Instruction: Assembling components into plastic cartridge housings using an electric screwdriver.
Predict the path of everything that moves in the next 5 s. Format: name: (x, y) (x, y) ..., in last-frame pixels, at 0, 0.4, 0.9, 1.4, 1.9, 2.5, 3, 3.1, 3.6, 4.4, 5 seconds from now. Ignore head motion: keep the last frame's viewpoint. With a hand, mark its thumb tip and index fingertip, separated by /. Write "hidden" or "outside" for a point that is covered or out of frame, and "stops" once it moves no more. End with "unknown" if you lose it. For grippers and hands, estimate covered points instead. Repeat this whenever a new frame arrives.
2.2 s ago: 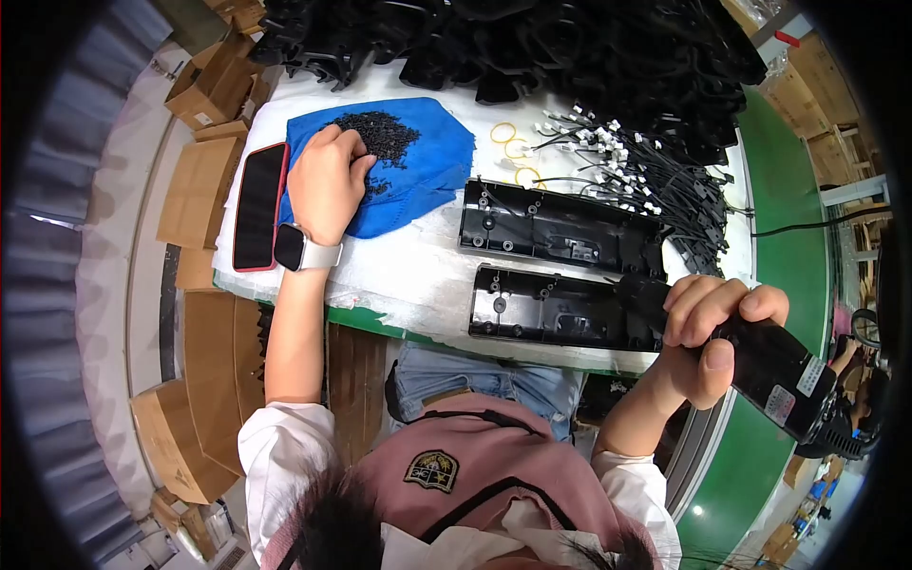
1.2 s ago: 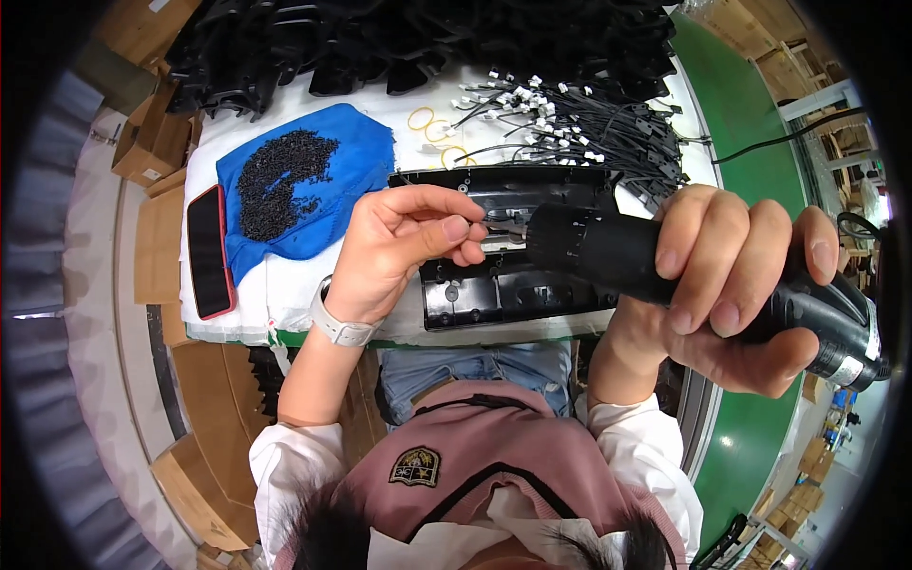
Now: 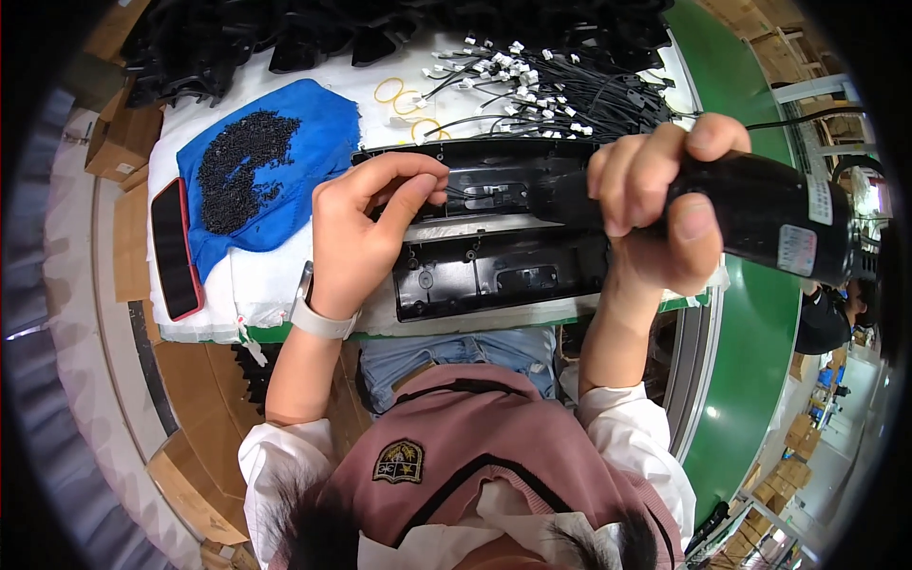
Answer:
black electric screwdriver: (684, 204) (673, 199) (665, 219) (696, 245) (697, 260) (745, 343) (748, 382) (747, 374) (744, 376) (726, 370) (724, 360)
black cable with white connector: hidden hidden hidden hidden hidden hidden hidden hidden (571, 68) (590, 65) (541, 236)
left hand: (427, 181)/(437, 172) (445, 198)/(447, 184) (468, 195)/(473, 187) (476, 217)/(486, 210) (479, 245)/(487, 235) (609, 87)/(603, 77) (601, 42)/(601, 41) (607, 31)/(607, 30) (554, 61)/(555, 57) (598, 69)/(583, 62) (560, 244)/(557, 234)
right hand: (704, 216)/(702, 119) (617, 207)/(661, 127) (534, 212)/(586, 156) (785, 288)/(780, 199) (778, 304)/(774, 213) (793, 384)/(802, 327) (766, 413)/(780, 369) (766, 406)/(778, 362) (760, 404)/(772, 360) (763, 407)/(775, 358) (768, 403)/(786, 349)

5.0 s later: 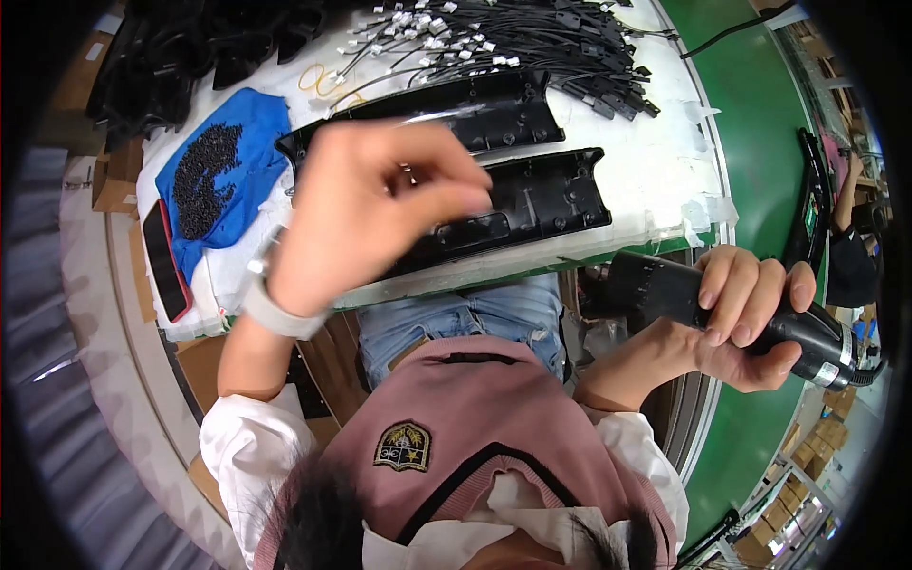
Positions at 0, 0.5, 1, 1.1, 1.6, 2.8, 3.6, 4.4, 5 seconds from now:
black electric screwdriver: (727, 313) (681, 328) (634, 341) (635, 339) (631, 340) (651, 355) (664, 326) (662, 346) (613, 357)
black cable with white connector: (413, 177) (354, 255) (355, 264) (356, 262) (360, 266) (371, 259) (371, 259) (371, 259) hidden
left hand: (475, 186)/(471, 176) (480, 235)/(469, 229) (478, 238)/(470, 233) (480, 236)/(470, 231) (482, 236)/(473, 229) (203, 174)/(197, 181) (436, 303)/(445, 287) (474, 335)/(464, 273) (447, 266)/(446, 237)
right hand: (790, 373)/(810, 295) (721, 440)/(767, 328) (596, 447)/(651, 339) (596, 446)/(649, 336) (564, 441)/(610, 319) (604, 453)/(680, 357) (768, 430)/(784, 333) (752, 456)/(775, 355) (553, 471)/(594, 372)

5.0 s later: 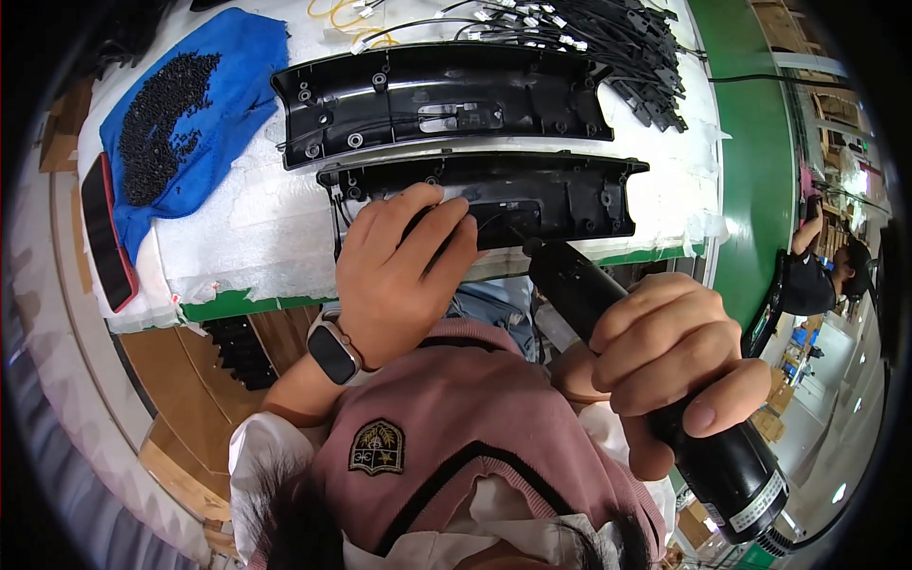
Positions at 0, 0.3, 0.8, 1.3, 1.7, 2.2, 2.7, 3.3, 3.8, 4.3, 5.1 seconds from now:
black electric screwdriver: (663, 378) (653, 385) (666, 380) (700, 399) (748, 207) (701, 140) (731, 191) stops
black plastic housing: (445, 97) (445, 97) (445, 97) (445, 97) (464, 93) (477, 189) (161, 361) (294, 417) (309, 368) hidden hidden
black plastic housing: (484, 199) (484, 199) (479, 198) (469, 114) (470, 128) (476, 166) (147, 367) (293, 404) (307, 350) hidden hidden
left hand: (456, 251)/(467, 222) (449, 246)/(458, 227) (453, 257)/(472, 231) (425, 146)/(435, 120) (449, 127)/(486, 54) (487, 186)/(531, 136) (143, 371)/(128, 356) (296, 403)/(296, 405) (340, 353)/(332, 343) (312, 350)/(315, 350) (376, 223)/(371, 187)
right hand: (631, 486)/(694, 413) (596, 486)/(659, 406) (593, 481)/(660, 388) (695, 494)/(744, 446) (721, 182)/(743, 173) (686, 139)/(715, 137) (548, 119)/(560, 72) (209, 232)/(203, 210) (202, 229)/(208, 213) (210, 260)/(197, 255) unknown

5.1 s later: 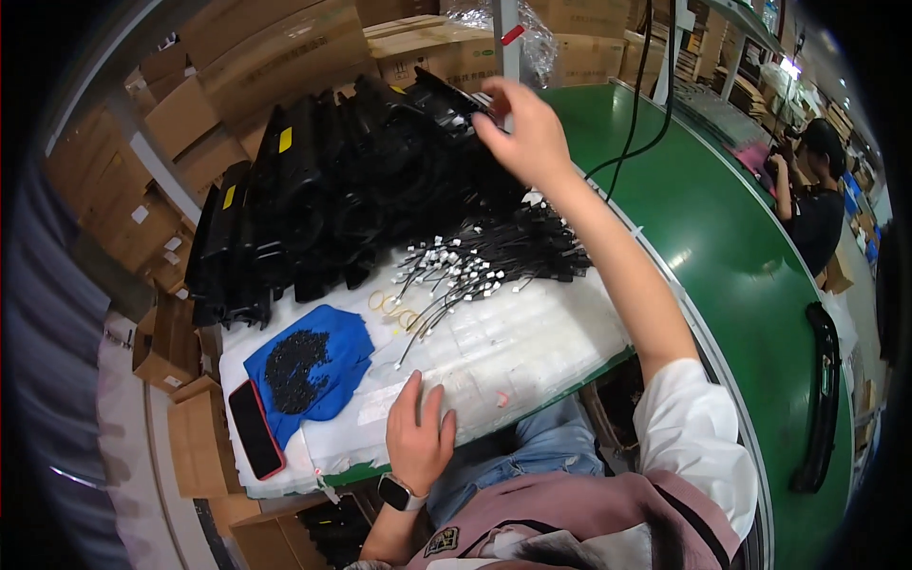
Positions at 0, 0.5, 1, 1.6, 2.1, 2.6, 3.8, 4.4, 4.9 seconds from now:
black electric screwdriver: (627, 278) (627, 278) (627, 278) (627, 278) (627, 278) (627, 278) (630, 271) (657, 256) (683, 296)
black plastic housing: hidden hidden (430, 72) (524, 61) (445, 337) (479, 330) stops
black plastic housing: hidden hidden hidden (545, 83) (489, 348) (490, 396) (499, 378) stops
left hand: (441, 416)/(431, 395) (437, 413)/(427, 402) (441, 413)/(429, 402) (443, 410)/(434, 396) (476, 389)/(472, 371) (335, 414)/(323, 408) (306, 362)/(300, 367) (298, 357)/(295, 355) (453, 358)/(458, 352)
right hand: (470, 125)/(482, 97) (367, 112)/(391, 81) (433, 80)/(440, 73) (525, 27)/(527, 6) (500, 301)/(448, 301) (551, 374)/(521, 359) (626, 252)/(635, 229) (645, 234)/(646, 239) (753, 277)/(705, 225)

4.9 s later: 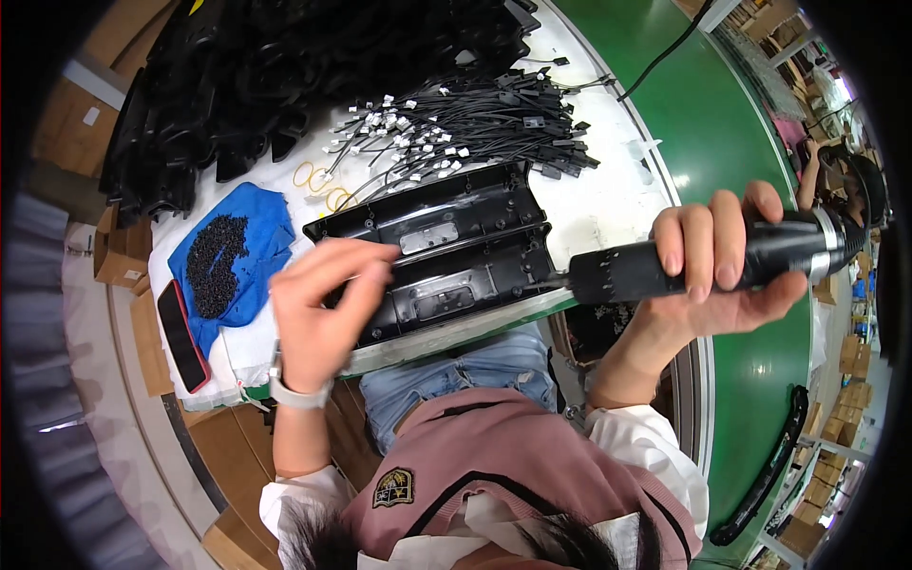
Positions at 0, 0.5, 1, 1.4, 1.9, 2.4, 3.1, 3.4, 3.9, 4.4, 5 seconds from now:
black electric screwdriver: (705, 259) (681, 300) (692, 303) (712, 349) (710, 337) (696, 329) (656, 313) (653, 312) (640, 287) (552, 241) (488, 225)
black cable with white connector: hidden hidden hidden hidden (516, 68) (397, 45) (358, 212) (373, 222) (363, 243) (371, 259) (370, 254)
left hand: (373, 265)/(380, 256) (480, 323)/(485, 309) (514, 328)/(515, 289) (540, 110)/(541, 105) (500, 81)/(497, 76) (412, 63)/(415, 75) (393, 229)/(407, 209) (408, 218)/(407, 207) (432, 237)/(425, 232) stops
right hand: (805, 293)/(778, 191) (783, 337)/(778, 254) (781, 325)/(769, 254) (770, 379)/(756, 325) (752, 354)/(736, 303) (743, 346)/(724, 296) (719, 328)/(685, 265) (726, 333)/(692, 257) (669, 395)/(650, 238) (551, 343)/(504, 191) (431, 286)/(455, 197)

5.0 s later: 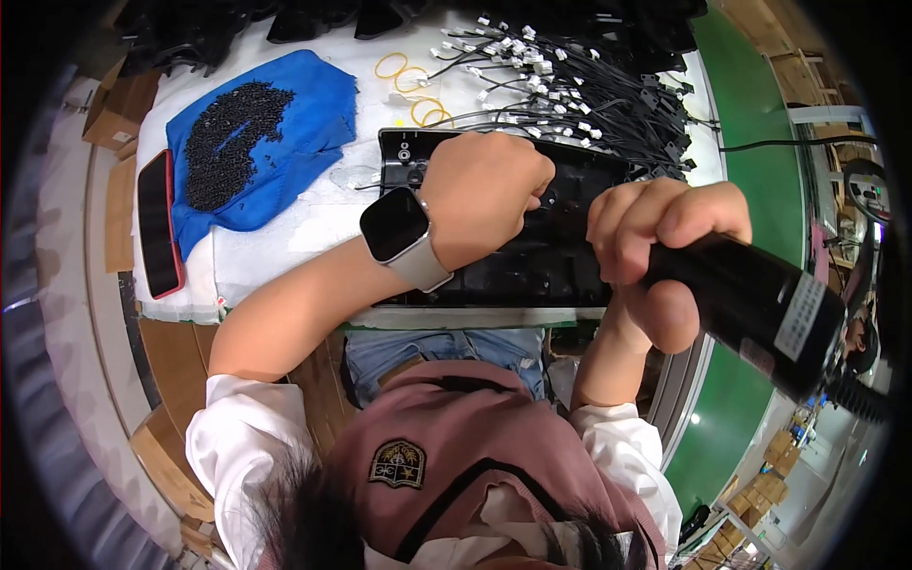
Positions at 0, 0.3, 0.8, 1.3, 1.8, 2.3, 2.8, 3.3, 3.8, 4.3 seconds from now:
black electric screwdriver: (701, 278) (692, 287) (725, 332) (722, 353) (717, 348) (715, 342) (725, 307) (708, 306) (704, 307) (701, 284)
left hand: (526, 199)/(520, 192) (531, 197)/(525, 192) (245, 129)/(235, 128) (249, 128)/(244, 128) (487, 293)/(498, 279) (490, 288)/(490, 277) (285, 132)/(264, 111) (225, 133)/(217, 141) (270, 126)/(268, 122) (464, 172)/(453, 163)
right hand: (638, 323)/(680, 226) (650, 318)/(679, 225) (765, 415)/(777, 315) (746, 436)/(760, 318) (793, 451)/(826, 364) (797, 408)/(804, 309) (758, 381)/(775, 256) (695, 360)/(705, 217) (692, 361)/(707, 218) (639, 286)/(651, 196)

